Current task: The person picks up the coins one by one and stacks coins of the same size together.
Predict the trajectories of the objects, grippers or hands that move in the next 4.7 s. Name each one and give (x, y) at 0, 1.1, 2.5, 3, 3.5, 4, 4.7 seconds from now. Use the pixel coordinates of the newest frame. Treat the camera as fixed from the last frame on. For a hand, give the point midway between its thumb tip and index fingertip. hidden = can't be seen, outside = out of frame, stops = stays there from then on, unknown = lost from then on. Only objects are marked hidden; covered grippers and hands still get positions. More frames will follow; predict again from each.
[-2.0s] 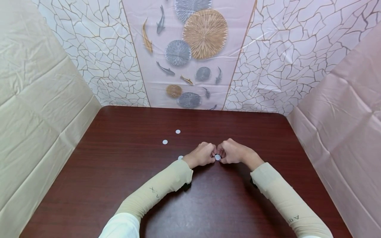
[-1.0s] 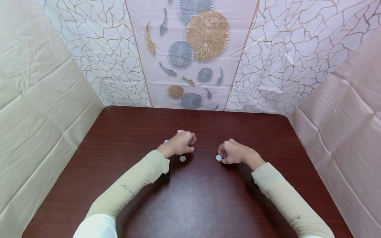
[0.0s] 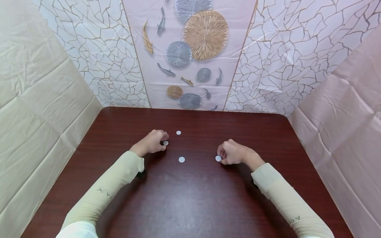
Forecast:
small silver coin: (166, 143) (166, 143) (166, 143) (164, 144) (158, 146) (153, 153) (147, 157)
left hand: (171, 141) (170, 143) (169, 144) (166, 144) (161, 147) (155, 153) (150, 157)

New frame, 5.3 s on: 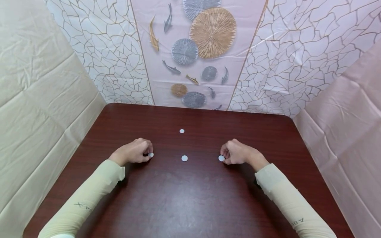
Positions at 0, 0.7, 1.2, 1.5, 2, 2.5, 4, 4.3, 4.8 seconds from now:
small silver coin: (182, 131) (182, 131) (182, 131) (182, 131) (182, 131) (182, 131) (180, 132) (178, 132) (171, 140)
right hand: (228, 159) (215, 145) (199, 134) (192, 131) (186, 131) (185, 132) (186, 133) (183, 133) (176, 140)

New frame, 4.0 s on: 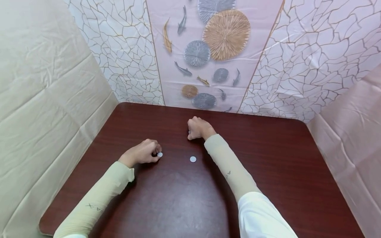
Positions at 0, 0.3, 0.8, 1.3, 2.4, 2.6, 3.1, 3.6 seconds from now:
small silver coin: (189, 133) (188, 133) (181, 140) (172, 149) (161, 154) (161, 154) (160, 154) hidden
right hand: (195, 134) (192, 134) (186, 141) (177, 149) (167, 156) stops

